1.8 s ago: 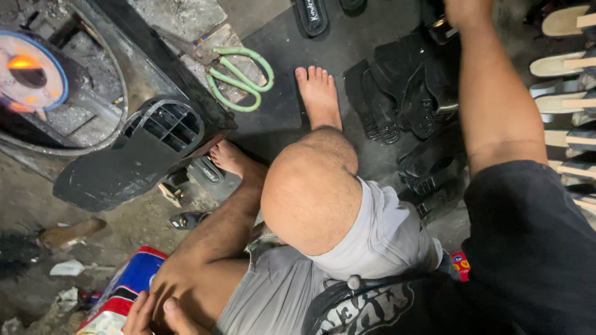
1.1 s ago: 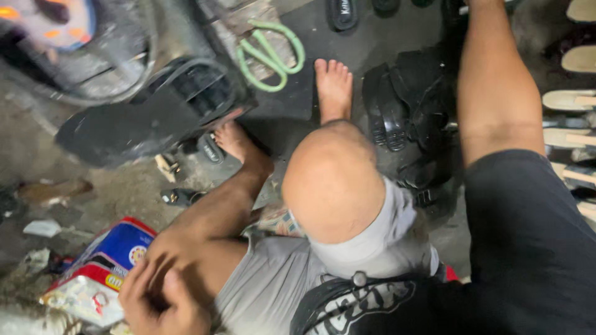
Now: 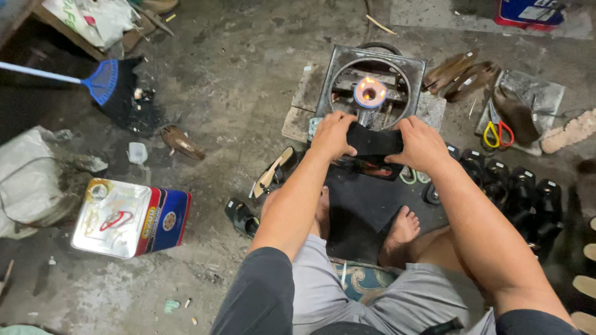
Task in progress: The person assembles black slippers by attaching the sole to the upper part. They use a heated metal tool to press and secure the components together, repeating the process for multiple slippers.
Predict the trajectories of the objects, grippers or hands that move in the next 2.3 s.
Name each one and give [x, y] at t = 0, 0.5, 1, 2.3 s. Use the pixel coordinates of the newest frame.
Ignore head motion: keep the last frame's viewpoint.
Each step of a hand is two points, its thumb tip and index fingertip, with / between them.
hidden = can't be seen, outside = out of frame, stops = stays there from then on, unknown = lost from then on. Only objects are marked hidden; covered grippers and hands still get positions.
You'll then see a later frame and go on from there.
black heeled slipper sole: [372, 142] [367, 145] [387, 93] [360, 85]
left hand: [352, 154]/[354, 119] [351, 142]/[351, 123] [353, 110]/[343, 72] [352, 112]/[338, 88]
right hand: [388, 160]/[396, 129] [391, 153]/[398, 141] [414, 118]/[428, 96] [444, 106]/[481, 72]

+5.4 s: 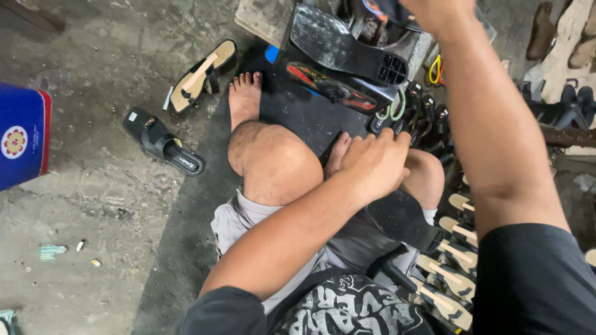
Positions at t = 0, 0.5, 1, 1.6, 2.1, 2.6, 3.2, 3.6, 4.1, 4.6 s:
black heeled slipper sole: [399, 216] [399, 216] [410, 224] [423, 233] [428, 287] [380, 297] [385, 299] [385, 301] [368, 283] [414, 268]
black strapped slipper upper with tan underside: hidden [456, 71] [407, 222] [405, 296] [409, 303] [427, 324] [399, 306] [408, 311] [409, 289] [427, 264]
left hand: [403, 173]/[397, 148] [422, 102]/[387, 36] [432, 209]/[436, 172] [401, 272]/[397, 230] [401, 276]/[400, 239] outside/[418, 275] outside/[417, 280] [430, 334]/[431, 290] [374, 279]/[372, 248] [395, 329]/[391, 274]

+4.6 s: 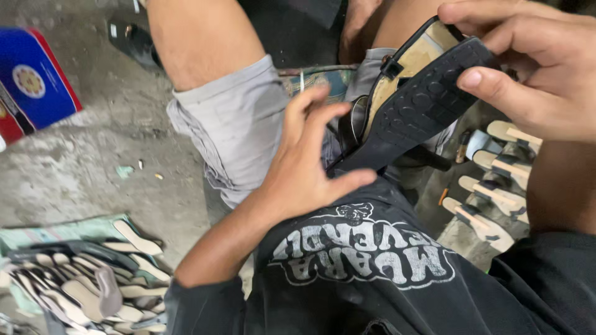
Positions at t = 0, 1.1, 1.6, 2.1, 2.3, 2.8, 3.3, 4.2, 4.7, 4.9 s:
black heeled slipper sole: [414, 110] [377, 130] [379, 119] [385, 121] [405, 76] [372, 76] [374, 77] [433, 92] outside outside
black strapped slipper upper with tan underside: [396, 84] [362, 117] [378, 108] [384, 113] [397, 107] [369, 96] [371, 92] [431, 99] [595, 203] outside
left hand: [366, 179]/[343, 113] [365, 151]/[346, 74] [354, 100]/[355, 66] [358, 86]/[350, 76] [258, 30]/outside [415, 93]/[425, 61] [418, 94]/[424, 73] [432, 99]/[421, 81] [578, 196]/[588, 167] [563, 252]/outside
right hand: [472, 68]/[479, 59] [402, 119]/[414, 98] [402, 98]/[411, 79] [408, 91]/[404, 72] [464, 156]/[478, 82] [421, 97]/[447, 66] [423, 96]/[442, 70] [453, 99]/[451, 75] outside [594, 264]/outside

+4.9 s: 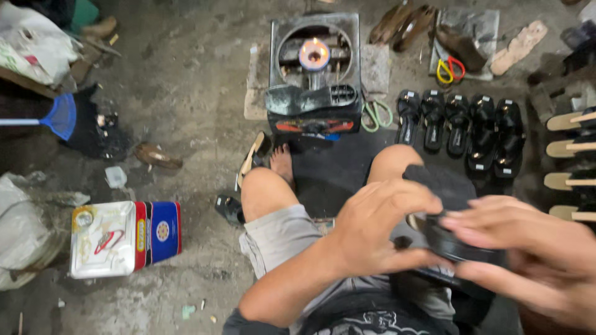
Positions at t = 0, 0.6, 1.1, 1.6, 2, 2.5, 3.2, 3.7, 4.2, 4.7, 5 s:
black heeled slipper sole: [452, 219] [374, 218] [388, 203] [398, 199] [396, 200] [397, 203] [402, 203] [413, 205] [365, 188] [361, 191] [367, 188]
black strapped slipper upper with tan underside: [442, 233] [374, 228] [389, 214] [400, 214] [399, 213] [399, 217] [402, 224] [414, 221] [368, 198] [366, 202] [367, 204]
left hand: [429, 251]/[420, 208] [373, 242]/[353, 210] [380, 226]/[367, 205] [373, 228]/[373, 209] [358, 228]/[374, 209] [370, 242]/[373, 207] [388, 258]/[387, 210] [400, 248]/[403, 212] [346, 204]/[349, 178] [353, 202]/[364, 176] [350, 204]/[361, 177]
right hand: [477, 276]/[472, 235] [389, 234]/[389, 193] [384, 221]/[384, 208] [388, 231]/[394, 216] [385, 233]/[397, 219] [400, 231]/[412, 214] [424, 224]/[432, 207] [442, 221]/[444, 205] [403, 191]/[402, 172] [387, 192]/[391, 180] [402, 182]/[407, 177]

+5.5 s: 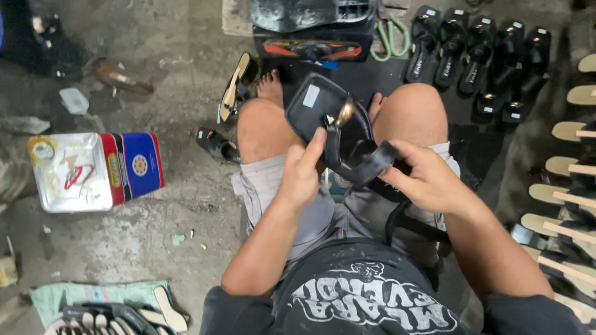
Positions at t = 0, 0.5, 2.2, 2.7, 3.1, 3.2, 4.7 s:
black heeled slipper sole: [346, 140] [339, 147] outside outside [345, 154] [338, 188] [344, 201]
black strapped slipper upper with tan underside: [343, 133] [339, 142] outside outside [333, 169] [327, 195] [332, 204]
black-handled hammer: [416, 225] [416, 225] [416, 225] [416, 225] [416, 225] [416, 225] [403, 236]
left hand: [321, 132]/[334, 119] [312, 131]/[323, 121] [341, 100]/[340, 84] [330, 100]/[312, 66] [337, 174]/[285, 80] [342, 190]/[299, 108] [344, 238]/[334, 176]
right hand: [381, 170]/[372, 155] [382, 158]/[384, 155] outside [405, 27]/outside [406, 182]/[378, 191] [394, 224]/[383, 205] [373, 246]/[372, 238]

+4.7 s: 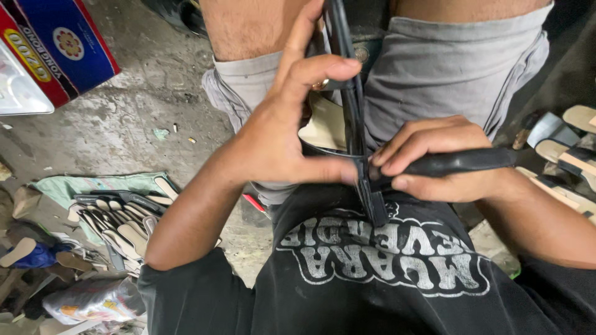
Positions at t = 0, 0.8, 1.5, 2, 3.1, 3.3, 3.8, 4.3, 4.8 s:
black heeled slipper sole: [357, 116] [359, 128] [362, 145] [370, 126] [403, 158] [427, 151] [383, 162] [371, 163] [367, 144]
black strapped slipper upper with tan underside: [337, 121] [338, 134] [340, 151] [350, 132] [370, 164] [387, 157] [362, 155] [359, 166] [358, 147]
black-handled hammer: [442, 163] [438, 148] [452, 112] [488, 104] [555, 143] outside [466, 177] [452, 195] [459, 185]
left hand: [353, 171]/[343, 72] [355, 141]/[318, 8] [356, 126]/[343, 22] [367, 119]/[362, 14] [401, 141]/[412, 101] [426, 163]/[437, 67] [382, 194]/[410, 119] [375, 199]/[398, 161] [382, 198]/[405, 167]
right hand: [396, 178]/[394, 168] [388, 154]/[390, 140] [389, 129]/[387, 114] [416, 129]/[415, 111] [460, 159]/[472, 141] [488, 174]/[504, 157] [416, 190]/[417, 180] [404, 205]/[408, 196] [411, 200]/[411, 187]

